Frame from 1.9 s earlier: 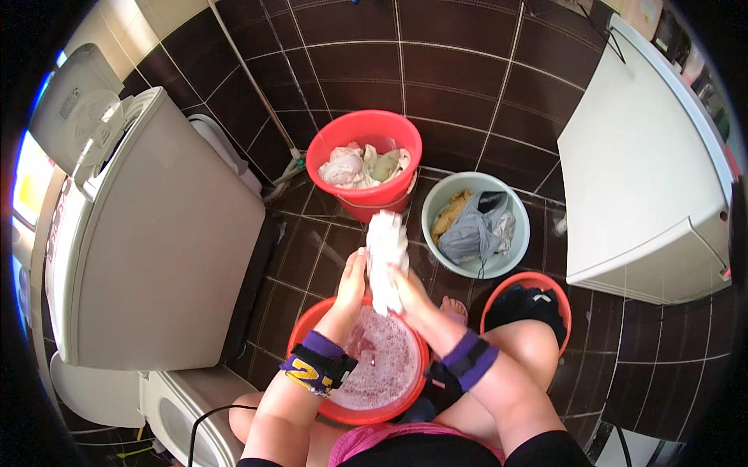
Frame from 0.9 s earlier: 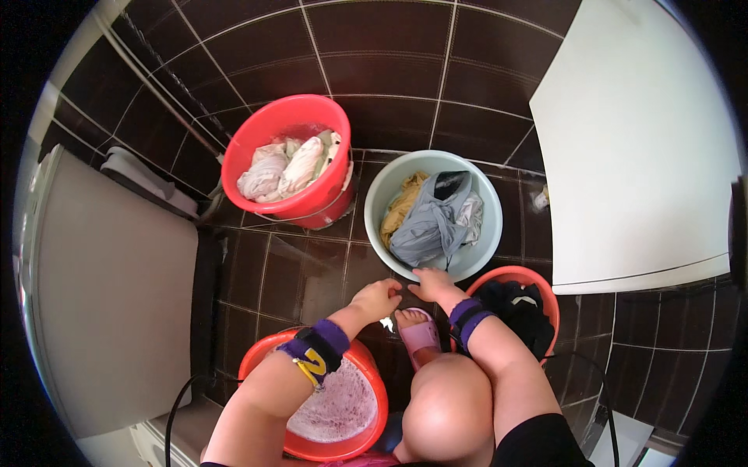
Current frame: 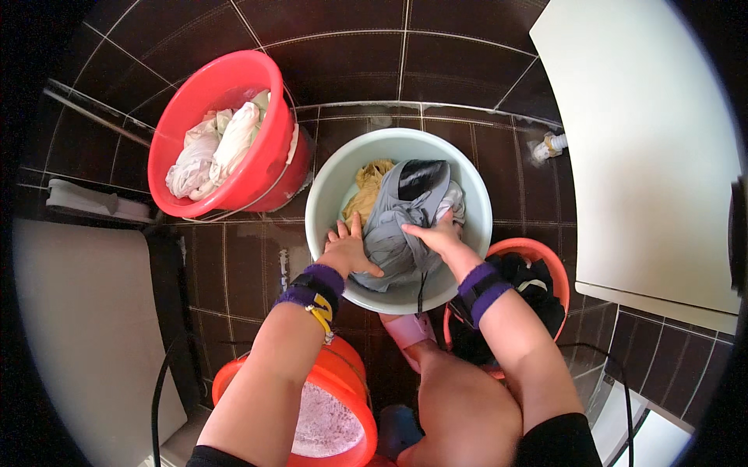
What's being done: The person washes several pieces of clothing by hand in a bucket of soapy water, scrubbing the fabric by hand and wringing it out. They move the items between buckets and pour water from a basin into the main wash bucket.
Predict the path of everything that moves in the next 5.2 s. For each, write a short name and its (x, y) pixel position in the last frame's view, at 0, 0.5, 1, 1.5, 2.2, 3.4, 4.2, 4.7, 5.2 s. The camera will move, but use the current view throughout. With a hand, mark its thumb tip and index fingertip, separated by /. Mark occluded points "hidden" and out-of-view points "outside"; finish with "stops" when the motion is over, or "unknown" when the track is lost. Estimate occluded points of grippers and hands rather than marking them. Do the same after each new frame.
bundle of grey clothes: (407, 219) (405, 218) (354, 399) hidden outside (316, 403) (319, 413) (328, 434) (328, 434)
mustard yellow trousers: (366, 190) (361, 197) (267, 316) hidden (250, 459) (257, 398) (243, 410) stops
left hand: (374, 277)/(357, 212) (379, 243)/(366, 233) (305, 340)/(291, 277) unknown
right hand: (406, 230)/(452, 206) (424, 222)/(424, 222) (400, 267)/(391, 247) unknown

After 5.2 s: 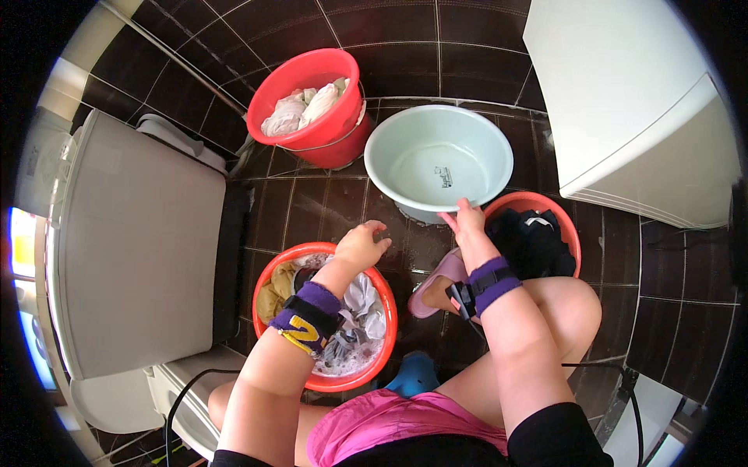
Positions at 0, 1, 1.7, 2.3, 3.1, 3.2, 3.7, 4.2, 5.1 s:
pale blue plastic basin: (438, 163) (401, 146) (403, 123) (422, 139) (440, 143) (443, 147) (420, 168) (424, 184) (419, 192)
left hand: (388, 243)/(381, 228) (373, 216)/(383, 210) (334, 194)/(330, 184) (304, 214)/(303, 199) (330, 197)/(326, 179) (331, 195)/(331, 182) (343, 206)/(328, 185) (310, 296)/(297, 268) (333, 319)/(311, 278)
right hand: (458, 197)/(460, 193) (477, 235)/(482, 233) (491, 209)/(486, 203) (440, 198)/(424, 189) (438, 207)/(429, 199) (439, 212)/(433, 204) (433, 239)/(436, 237) (441, 243)/(445, 241) (400, 250)/(416, 230)

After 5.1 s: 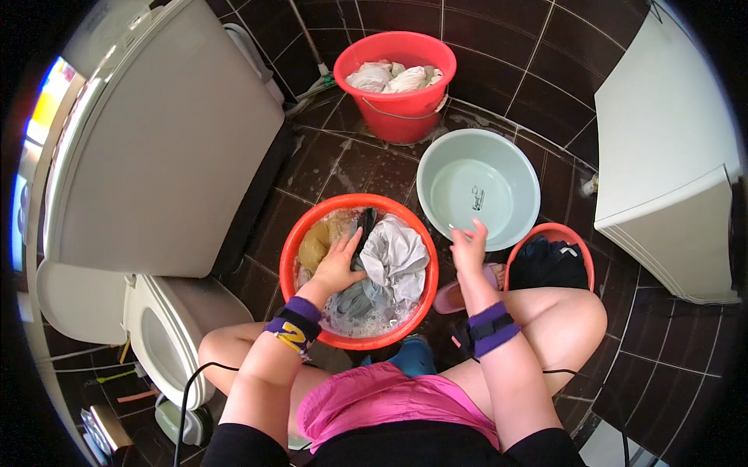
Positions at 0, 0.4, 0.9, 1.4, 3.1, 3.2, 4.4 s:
bundle of grey clothes: (376, 269) (371, 268) (372, 272) (372, 286) (401, 295) (400, 294) hidden
mustard yellow trousers: (316, 245) (318, 243) (331, 238) (331, 239) (373, 258) (373, 259) (336, 287)
left hand: (366, 276)/(359, 230) (345, 310)/(355, 258) (347, 292)/(352, 271) (351, 279)/(361, 267) (364, 304)/(372, 283) (361, 297)/(367, 279) (365, 282)/(354, 286)
right hand: (451, 231)/(468, 220) (384, 298)/(371, 247) (401, 285)/(380, 245) (404, 281)/(400, 269) (397, 305)/(395, 284) (397, 308)/(395, 288) (386, 273)/(394, 237)

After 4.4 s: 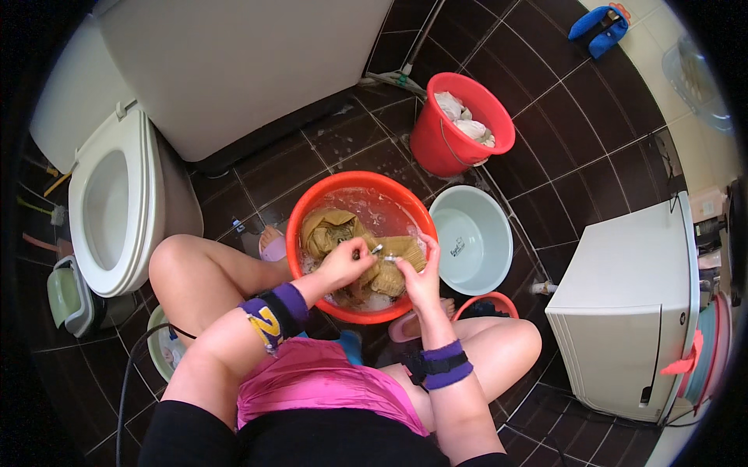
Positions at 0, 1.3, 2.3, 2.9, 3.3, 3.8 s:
mustard yellow trousers: (360, 249) (365, 240) (375, 240) (459, 193) (504, 190) (382, 232)
left hand: (377, 259)/(361, 257) (341, 262)/(350, 221) (341, 251)/(357, 218) (394, 110)/(437, 70) (429, 15)/outside (351, 214)/(362, 175)
right hand: (400, 261)/(422, 237) (386, 275)/(396, 228) (413, 255)/(424, 219) (544, 197)/(549, 129) (626, 207)/(620, 105) (418, 260)/(437, 207)

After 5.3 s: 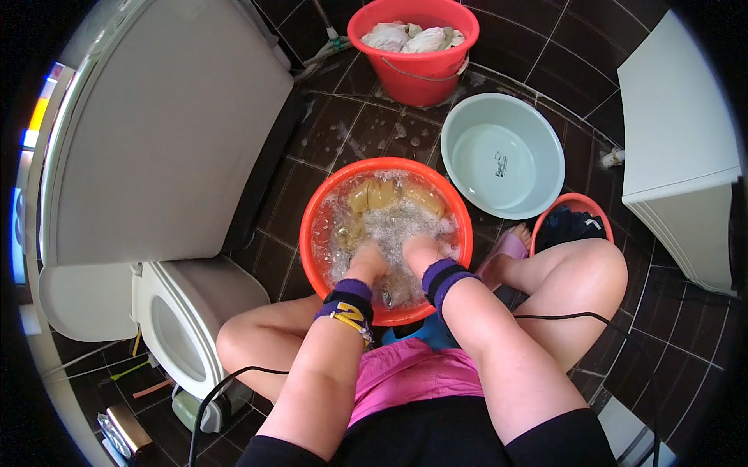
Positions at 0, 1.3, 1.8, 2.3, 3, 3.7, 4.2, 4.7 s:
mustard yellow trousers: (392, 204) (373, 254) (277, 274) (299, 259) (375, 240) (373, 253) (396, 277) (390, 249)
left hand: (383, 272)/(374, 240) (350, 266)/(344, 242) (195, 360)/(129, 295) (194, 301)/(180, 277) (343, 273)/(346, 263) (341, 262)/(350, 217) (342, 261)/(373, 251) (328, 218)/(319, 202)
right hand: (409, 248)/(410, 248) (417, 254)/(424, 242) (433, 224)/(377, 223) (379, 155)/(356, 164) (343, 278)/(353, 250) (399, 260)/(374, 260) (369, 230)/(357, 225) (423, 256)/(419, 215)

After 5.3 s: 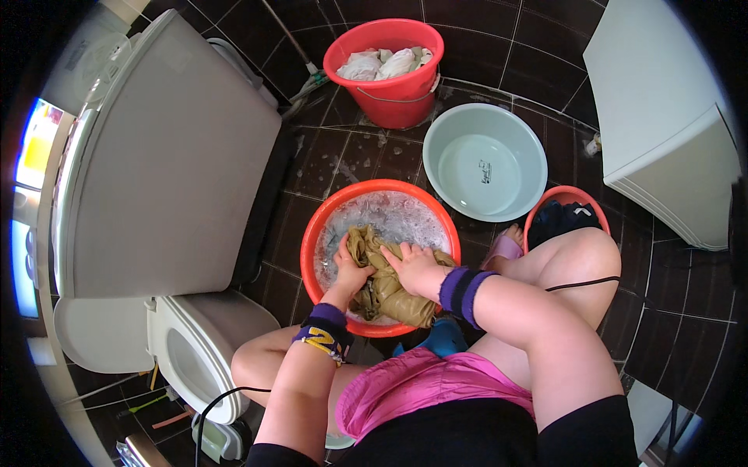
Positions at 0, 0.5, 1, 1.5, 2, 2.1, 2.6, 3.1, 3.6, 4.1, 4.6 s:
mustard yellow trousers: (386, 278) (386, 283) (391, 261) (392, 283) (385, 275) (382, 273) (382, 280) (390, 272) (386, 263) (385, 273) (385, 283)
left hand: (374, 270)/(345, 234) (381, 264)/(351, 233) (353, 227)/(373, 222) (353, 236)/(375, 232) (371, 267)/(345, 248) (375, 268)/(344, 246) (379, 262)/(378, 250) (374, 241)/(345, 247) (343, 245)/(367, 246) (352, 248)/(353, 243) (380, 269)/(357, 247)
right hand: (406, 274)/(386, 248) (405, 265)/(396, 252) (360, 281)/(356, 269) (377, 242)/(385, 248) (392, 301)/(383, 257) (396, 297)/(383, 258) (395, 272)/(389, 265) (391, 268)/(380, 242) (361, 285)/(366, 276) (394, 250)/(397, 239) (400, 282)/(390, 252)

